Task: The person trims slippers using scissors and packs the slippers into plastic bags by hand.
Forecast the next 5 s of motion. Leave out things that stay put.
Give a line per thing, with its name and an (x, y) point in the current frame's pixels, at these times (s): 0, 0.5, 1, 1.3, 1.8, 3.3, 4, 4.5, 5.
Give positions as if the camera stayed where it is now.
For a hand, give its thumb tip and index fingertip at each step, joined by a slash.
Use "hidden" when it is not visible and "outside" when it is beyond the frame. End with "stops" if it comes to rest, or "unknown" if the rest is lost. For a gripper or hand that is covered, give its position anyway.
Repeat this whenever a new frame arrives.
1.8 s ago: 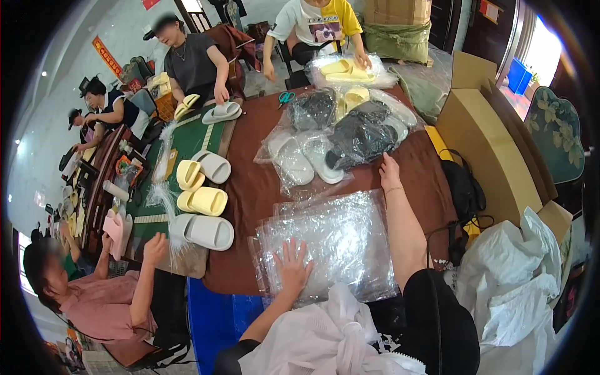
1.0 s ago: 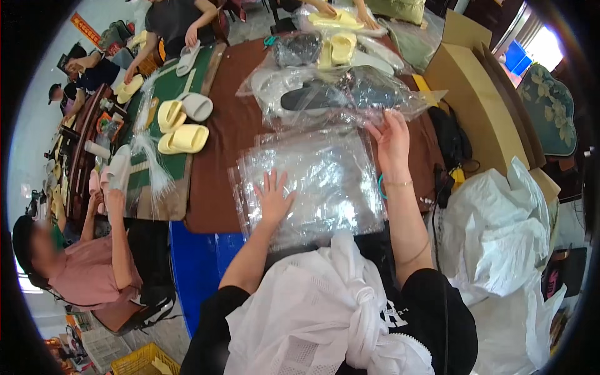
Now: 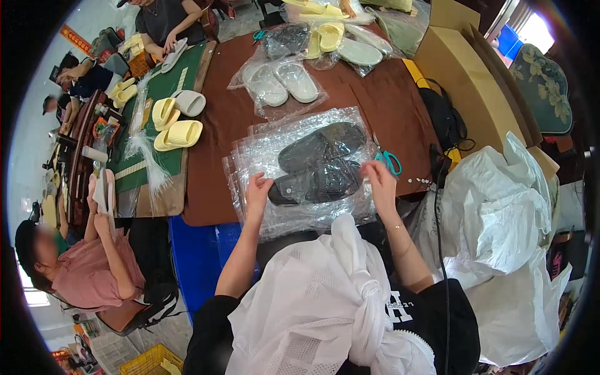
pair of black slippers: (319, 165) (322, 164) (305, 178) (310, 175) (277, 194) (276, 207) (277, 207) (260, 213) (192, 231)
clear plastic bag: (314, 169) (317, 166) (304, 176) (308, 172) (298, 180) (294, 188) (293, 193) (294, 190) (304, 184)
left hand: (270, 178)/(264, 172) (278, 176)/(274, 170) (247, 198)/(248, 192) (299, 182)/(300, 172) (275, 194)/(274, 192) (269, 217)/(268, 211) (238, 203)/(233, 209) (227, 225)/(235, 227) (169, 255)/(175, 250)
right hand: (367, 170)/(362, 169) (373, 151)/(378, 147) (362, 159)/(363, 156) (359, 158)/(362, 159) (342, 162)/(345, 163) (343, 159)/(345, 160) (344, 160)/(345, 160) (342, 159)/(344, 159) (354, 156)/(357, 156)

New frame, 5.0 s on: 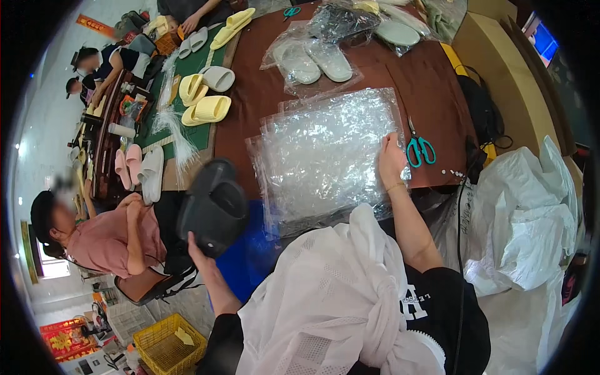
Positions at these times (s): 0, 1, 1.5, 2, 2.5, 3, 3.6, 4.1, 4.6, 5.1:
pair of black slippers: (214, 208) (330, 153) stops
teal-handled scissors: (418, 147) (418, 147) (418, 147) (418, 147) (418, 147) (418, 147) (418, 147) (418, 147) (415, 147) (364, 177)
left hand: (189, 232)/(195, 227) (296, 176)/(284, 160) (312, 183)/(305, 158) unknown
right hand: (383, 138)/(387, 139) (381, 146)/(380, 142) (321, 177)/(319, 173) (321, 178)/(320, 172) (320, 177)/(319, 173) (321, 182)/(321, 177) (464, 180)/(460, 183) (462, 179)/(461, 182) (416, 159)/(422, 143) (369, 178)/(357, 170)

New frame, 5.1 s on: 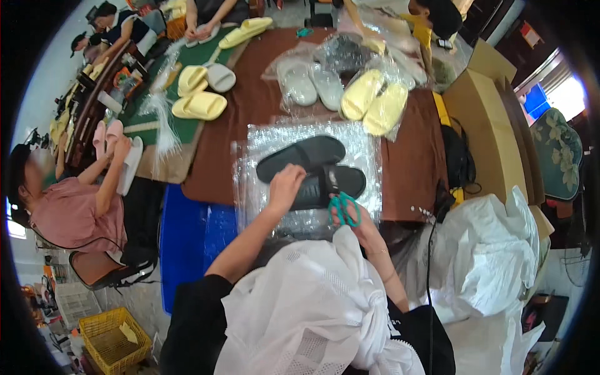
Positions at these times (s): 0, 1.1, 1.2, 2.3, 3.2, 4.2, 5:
pair of black slippers: (312, 172) (311, 175) (311, 175) (312, 175) (313, 201) (328, 205) (314, 220)
teal-handled scissors: (342, 203) (393, 191) (392, 190) (398, 192) stops
left hand: (304, 176)/(303, 175) (196, 202)/(196, 201) (194, 210)/(194, 208) (308, 161)/(304, 156) (293, 201)/(292, 207) (299, 207)/(293, 215) (301, 215)/(309, 196)
right hand: (347, 206)/(336, 196) (389, 196)/(399, 183) (390, 195)/(400, 182) (348, 186)/(355, 178) (355, 166)/(356, 164) (370, 164)/(368, 164) (356, 178)/(354, 179)

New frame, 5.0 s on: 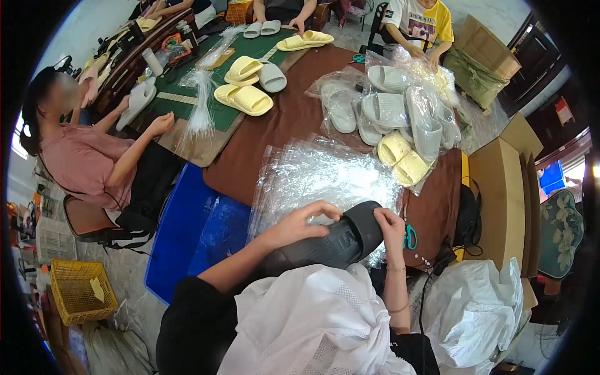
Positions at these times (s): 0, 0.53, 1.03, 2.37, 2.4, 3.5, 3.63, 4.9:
pair of black slippers: (330, 242) (285, 202) (217, 123) (176, 118) stops
pair of light grey slippers: (427, 122) (427, 122) (427, 122) (427, 122) (427, 122) (354, 195) (346, 188) (337, 198)
clear plastic bag: (428, 122) (428, 122) (428, 122) (428, 122) (428, 122) (349, 198) (342, 191) (339, 200)
left hand: (327, 236)/(336, 220) (270, 217)/(273, 200) (215, 135)/(206, 131) (329, 207)/(340, 187) (328, 206)/(339, 185) (304, 209)/(309, 185) (293, 203)/(298, 184) (263, 192)/(271, 197)
right hand: (379, 213)/(376, 214) (382, 194)/(379, 185) (387, 232)/(382, 228) (417, 152)/(434, 142) (416, 149)/(431, 138) (378, 230)/(389, 217) (371, 226)/(383, 214) (370, 220)/(376, 212)

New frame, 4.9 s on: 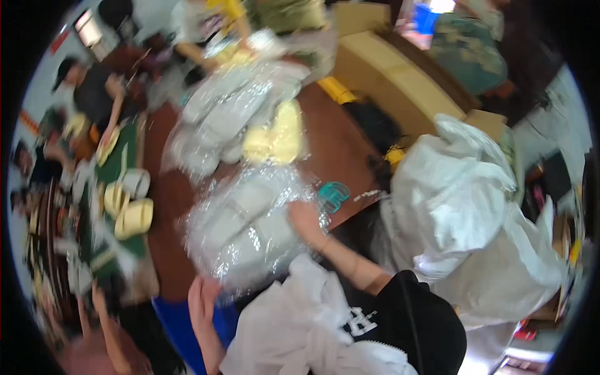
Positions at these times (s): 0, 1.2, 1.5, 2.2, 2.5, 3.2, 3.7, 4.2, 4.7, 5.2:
pair of light grey slippers: (251, 228) (169, 282) (210, 249) (245, 237) stops
clear plastic bag: (253, 228) (255, 230) (287, 203) (253, 230) stops
teal-handled scissors: (331, 195) (331, 195) (331, 195) (331, 195) (324, 191) (318, 196) (266, 249) (267, 244) (313, 203) (319, 204)
left hand: (200, 279)/(208, 276) (154, 292)/(159, 288) (197, 254)/(203, 257) (239, 253)/(237, 248) (246, 243)/(243, 241) (240, 247)/(242, 245) (240, 246)/(240, 245) (233, 251)/(234, 250) (204, 270)/(202, 270) (226, 260)/(224, 260)
right hand: (293, 214)/(291, 204) (300, 196)/(304, 194) (300, 197)/(304, 195) (308, 195)/(309, 186) (334, 199)/(333, 186) (314, 192)/(312, 184) (254, 250)/(260, 250) (257, 246)/(261, 241) (310, 199)/(316, 197) (235, 264)/(233, 261)

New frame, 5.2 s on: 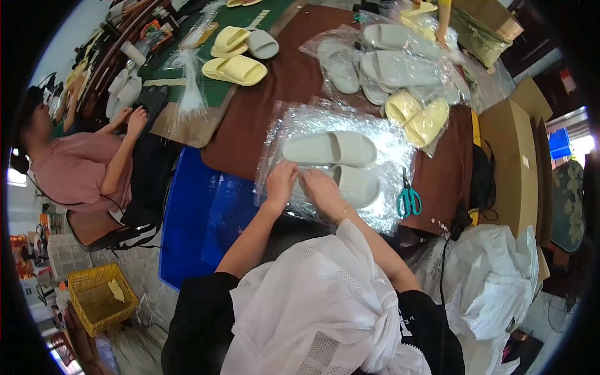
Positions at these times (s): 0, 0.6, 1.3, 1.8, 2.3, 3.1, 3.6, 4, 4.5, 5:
left hand: (298, 173)/(295, 171) (301, 175)/(298, 174) (302, 176)/(299, 174) (302, 172)/(299, 171) (302, 175)/(299, 174) (317, 190)/(317, 191) (363, 227)/(364, 227) (360, 239)/(360, 239) (361, 236)/(361, 235) (358, 234)/(359, 234)
right hand: (306, 183)/(307, 180) (312, 186)/(310, 180) (308, 186)/(310, 179) (309, 180)/(310, 177) (310, 183)/(312, 179) (323, 196)/(324, 194) (426, 245)/(424, 245) (441, 237)/(440, 237) stops

